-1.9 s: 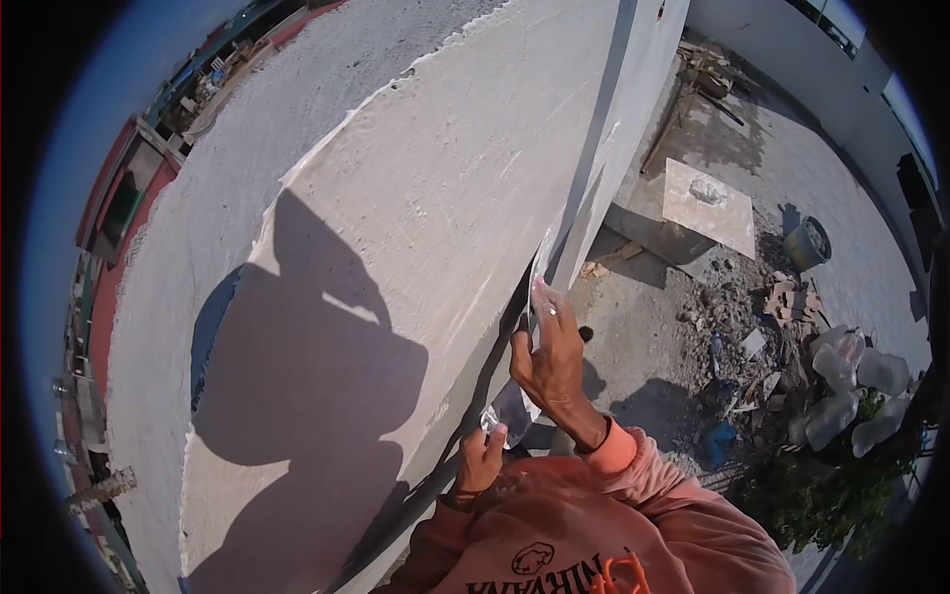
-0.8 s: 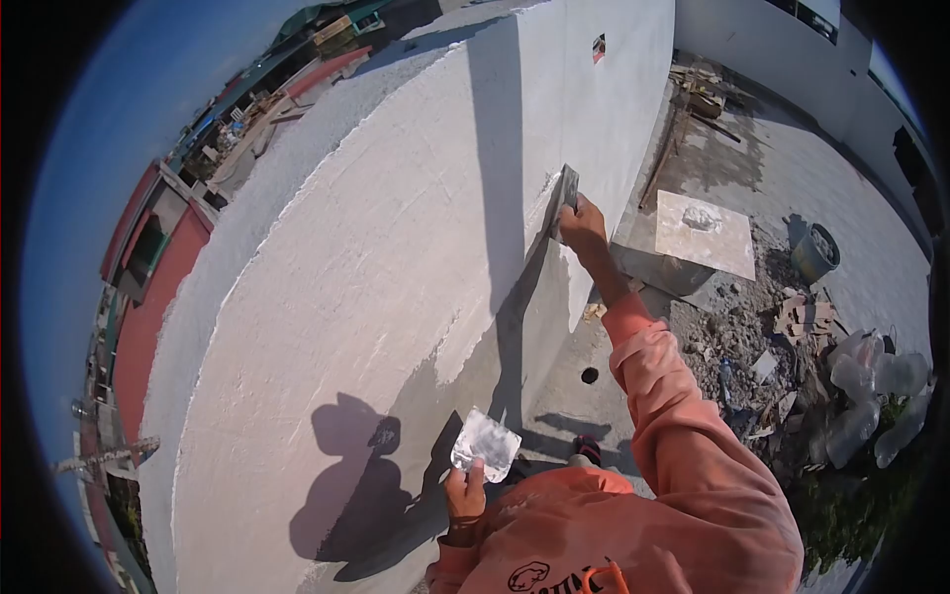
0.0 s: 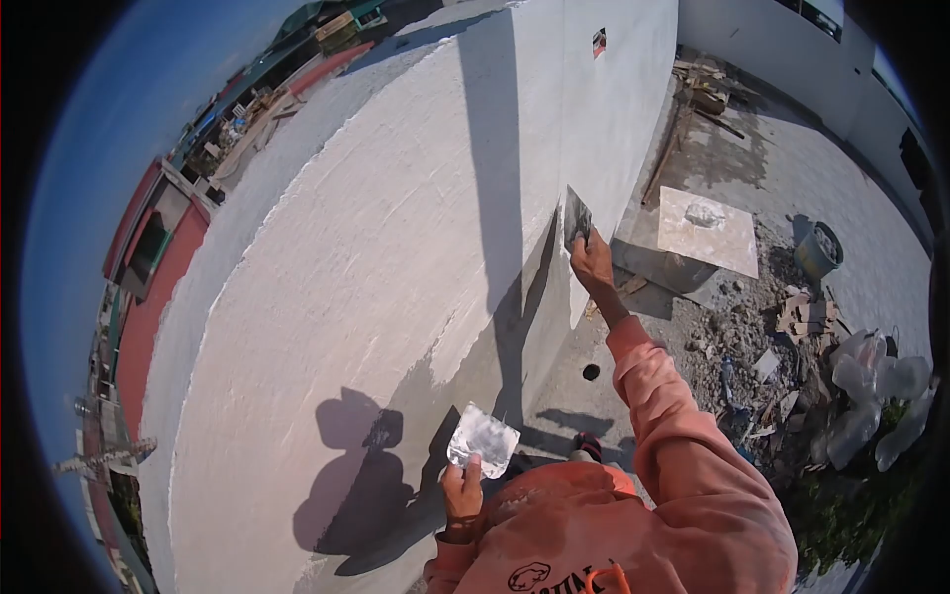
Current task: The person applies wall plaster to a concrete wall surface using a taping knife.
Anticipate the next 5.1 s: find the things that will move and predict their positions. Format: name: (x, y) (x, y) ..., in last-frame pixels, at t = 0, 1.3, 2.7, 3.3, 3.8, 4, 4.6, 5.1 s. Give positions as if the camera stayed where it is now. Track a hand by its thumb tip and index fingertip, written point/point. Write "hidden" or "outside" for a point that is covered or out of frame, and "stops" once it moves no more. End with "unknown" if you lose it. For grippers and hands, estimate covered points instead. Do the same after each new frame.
steel taping knife with dark grip: (576, 217) (566, 259) (486, 370) (481, 345) (459, 342) (547, 271) (464, 334) (395, 439)
shiny metal plaster plate: (482, 441) (473, 444) (466, 456) (465, 473) (438, 512) (434, 515) (433, 516) (443, 521)
left hand: (474, 458)/(474, 451) (465, 459)/(466, 451) (458, 470)/(460, 467) (460, 487)/(464, 486) (426, 524)/(431, 522) (423, 529)/(426, 531) (425, 527)/(426, 533) (431, 531)/(430, 526)
right hand: (578, 234)/(581, 231) (569, 282)/(567, 280) (497, 400)/(491, 379) (497, 341)/(494, 351) (483, 333)/(482, 351) (556, 286)/(559, 285) (462, 368)/(467, 330) (402, 462)/(387, 432)

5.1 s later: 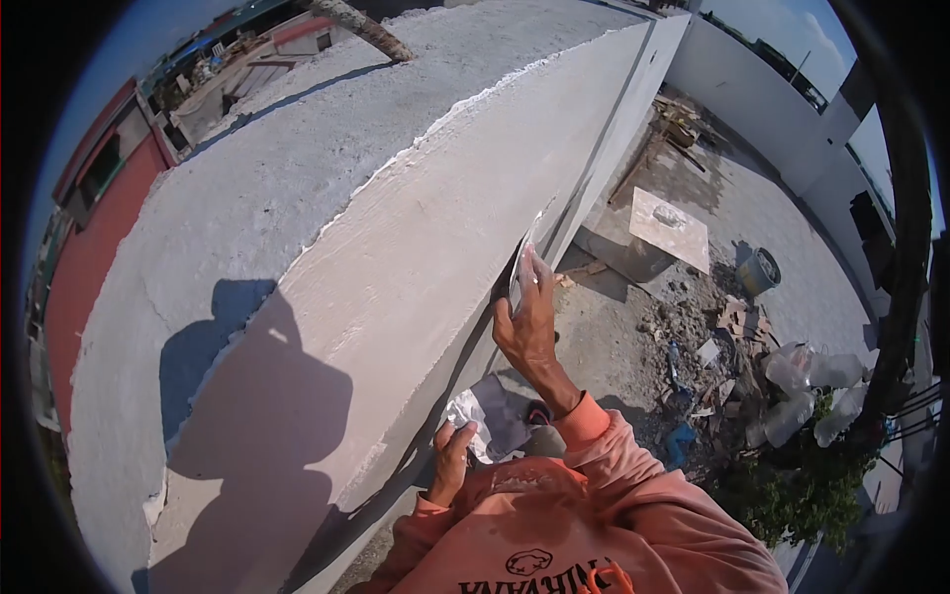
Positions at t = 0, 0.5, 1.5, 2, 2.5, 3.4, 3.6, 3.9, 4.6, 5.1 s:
steel taping knife with dark grip: (524, 263) (557, 333) (709, 308) (722, 299) (695, 238) (680, 228) stops
shiny metal plaster plate: (487, 419) (508, 418) (679, 319) (681, 246) (671, 238) (687, 227) stops
left hand: (470, 435)/(471, 426) (492, 407)/(491, 393) (674, 296)/(669, 290) (673, 230)/(669, 227) (661, 227)/(655, 227) (679, 219)/(672, 226) stops
right hand: (512, 300)/(528, 247) (572, 348)/(559, 332) (721, 334)/(710, 312) (721, 307)/(716, 295) (703, 250)/(699, 237) (678, 232)/(676, 226) (681, 233)/(678, 229) (682, 234)/(679, 230) (677, 235)/(675, 233) (673, 236)/(672, 234)

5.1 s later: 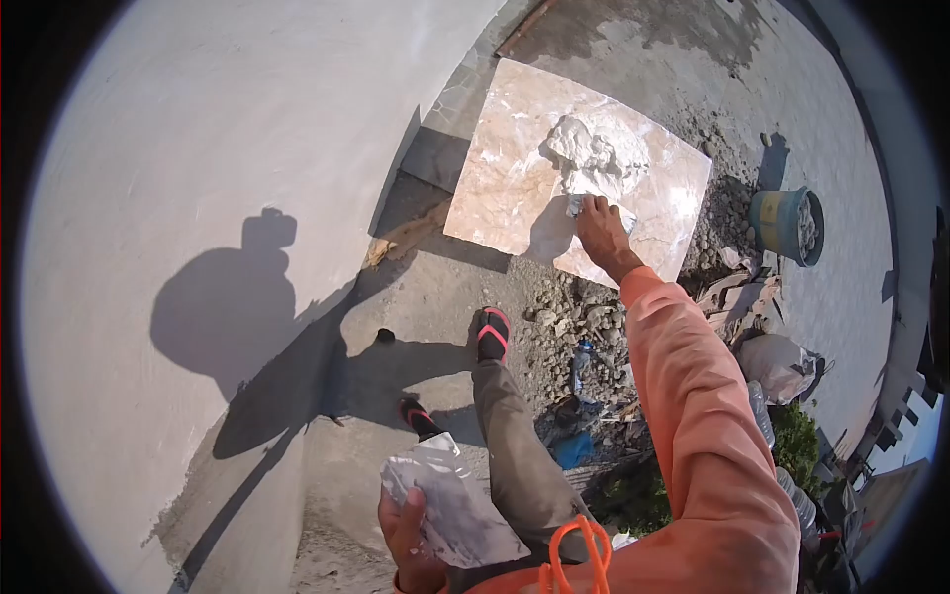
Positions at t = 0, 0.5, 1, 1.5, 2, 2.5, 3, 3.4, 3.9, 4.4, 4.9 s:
steel taping knife with dark grip: (597, 208) (609, 207) (590, 207) (584, 187) (582, 198) (587, 168) (590, 202) (607, 197) (601, 192) (591, 206) (586, 171)
shiny metal plaster plate: (450, 503) (460, 506) (468, 507) (469, 512) (467, 515) (456, 513) (455, 515) (462, 519) (463, 510) (453, 511) (446, 506)
right hand: (587, 226)/(589, 215) (601, 223)/(599, 212) (578, 223)/(578, 215) (578, 209)/(579, 199) (568, 216)/(570, 211) (570, 190)/(572, 181) (583, 222)/(584, 216) (601, 216)/(602, 205) (596, 211)/(596, 202) (584, 225)/(585, 215) (582, 194)/(584, 186)

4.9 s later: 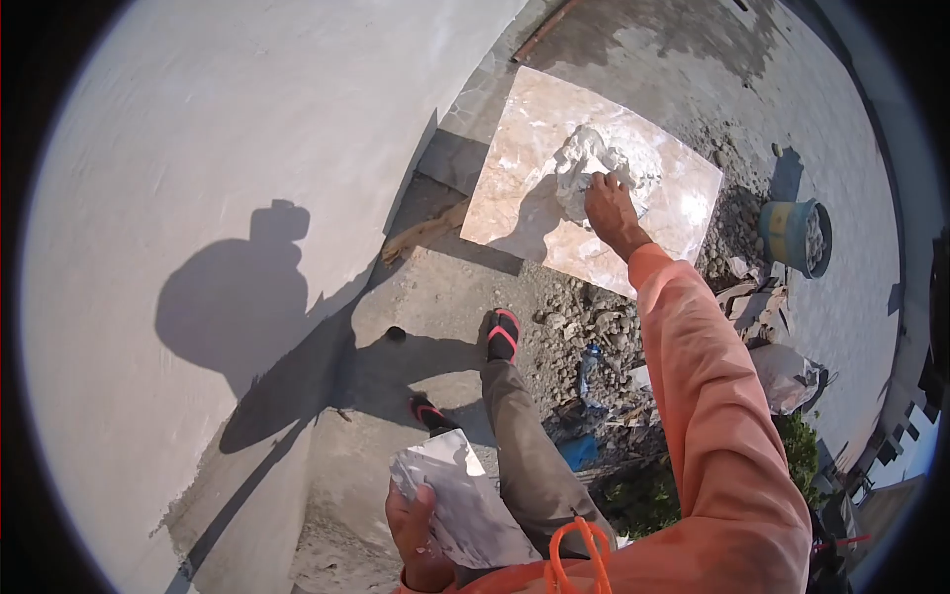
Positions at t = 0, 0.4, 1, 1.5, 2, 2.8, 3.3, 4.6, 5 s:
steel taping knife with dark grip: (601, 181) (582, 200) (578, 180) (567, 193) (588, 183) (594, 167) (571, 194) (634, 221) (638, 206)
shiny metal plaster plate: (460, 500) (452, 499) (450, 501) (446, 506) (448, 506) (462, 509) (464, 513) (490, 498) (493, 485)
left hand: (421, 491)/(420, 458) (412, 491)/(412, 456) (410, 490)/(410, 458) (408, 495)/(411, 462) (410, 493)/(411, 462) (423, 497)/(423, 461) (424, 502)/(423, 466) (456, 490)/(452, 456) (463, 478)/(461, 445)
right hand: (596, 204)/(598, 196) (583, 221)/(586, 215) (572, 201)/(575, 196) (565, 208)/(568, 202) (584, 202)/(586, 197) (585, 194)/(585, 188) (570, 212)/(570, 209) (630, 239)/(627, 227) (637, 231)/(635, 219)

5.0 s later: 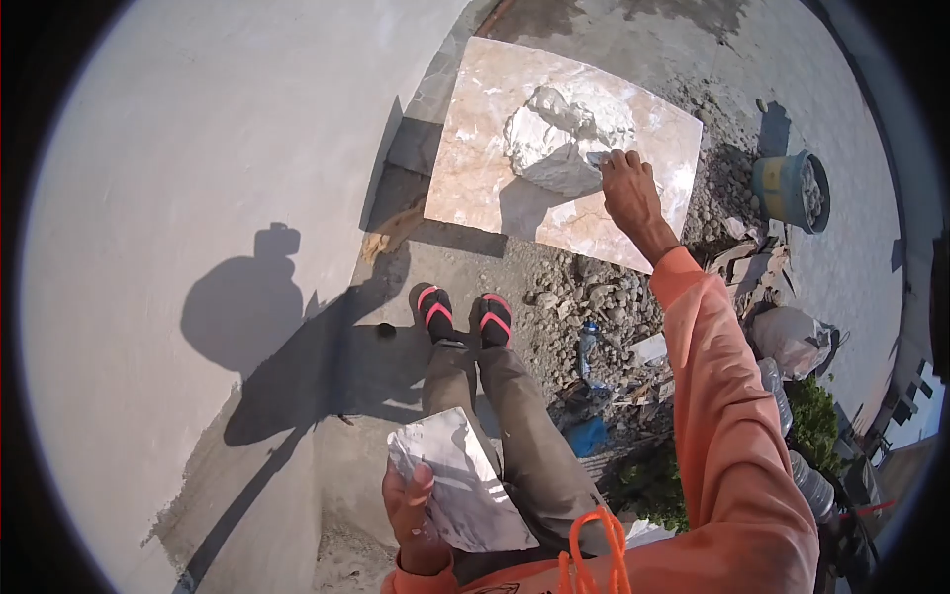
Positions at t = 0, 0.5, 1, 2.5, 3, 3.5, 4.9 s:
steel taping knife with dark grip: (609, 160) (607, 183) (623, 160) (614, 180) (573, 222) (547, 185) (713, 163)
shiny metal plaster plate: (457, 481) (461, 422) (418, 368) (416, 281) (403, 249) (405, 239) (600, 168)
left hand: (419, 475)/(420, 438) (423, 412)/(424, 376) (377, 335)/(388, 309) (374, 236)/(389, 223) (363, 204)/(377, 197) (366, 188)/(376, 188) (562, 111)/(577, 117)
right hand: (612, 187)/(608, 175) (591, 196)/(590, 189) (620, 176)/(620, 164) (630, 194)/(632, 185) (585, 217)/(581, 227) (559, 187)/(555, 188) (715, 213)/(724, 183)

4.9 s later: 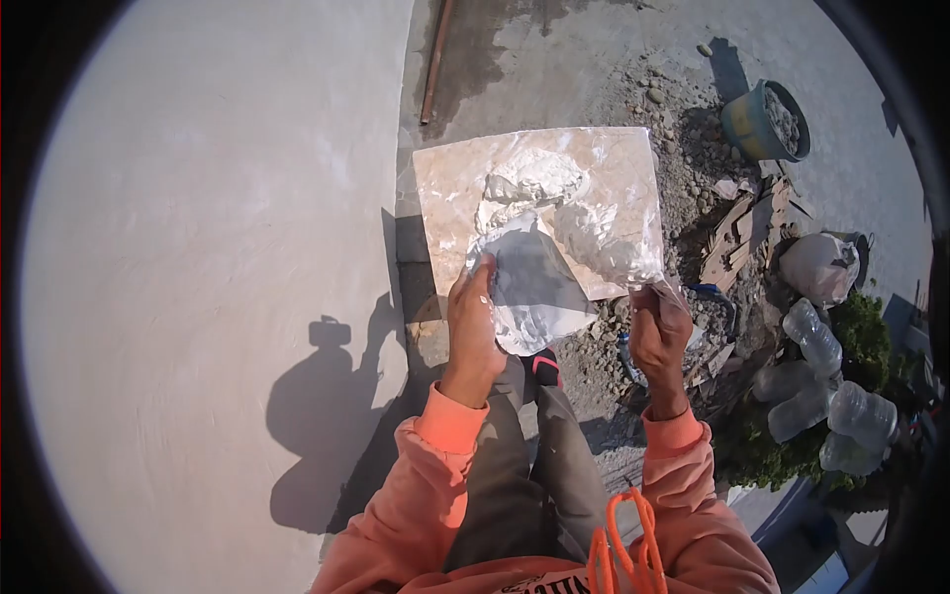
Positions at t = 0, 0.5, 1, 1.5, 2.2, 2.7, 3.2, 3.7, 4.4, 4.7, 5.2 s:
steel taping knife with dark grip: (616, 249) (625, 328) (630, 305) (662, 273) (499, 282) (499, 225) (542, 225) (638, 228) (758, 376) outside outside
shiny metal plaster plate: (531, 290) (550, 338) (565, 349) (532, 340) (400, 369) (365, 362) (378, 363) (484, 364) (519, 439) (544, 546) outside
left hand: (488, 261)/(503, 251) (517, 279)/(536, 257) (525, 298)/(540, 279) (470, 301)/(494, 280) (341, 355)/(358, 333) (306, 350)/(330, 330) (320, 356)/(343, 331) (403, 346)/(432, 314) (401, 414)/(455, 371) (432, 563)/(461, 477) outside
right hand: (628, 293)/(629, 266) (624, 357)/(625, 325) (645, 330)/(635, 295) (679, 305)/(674, 286) (501, 291)/(501, 296) (499, 234)/(494, 234) (545, 234)/(552, 224) (656, 239)/(653, 230) (747, 419)/(758, 391) outside outside

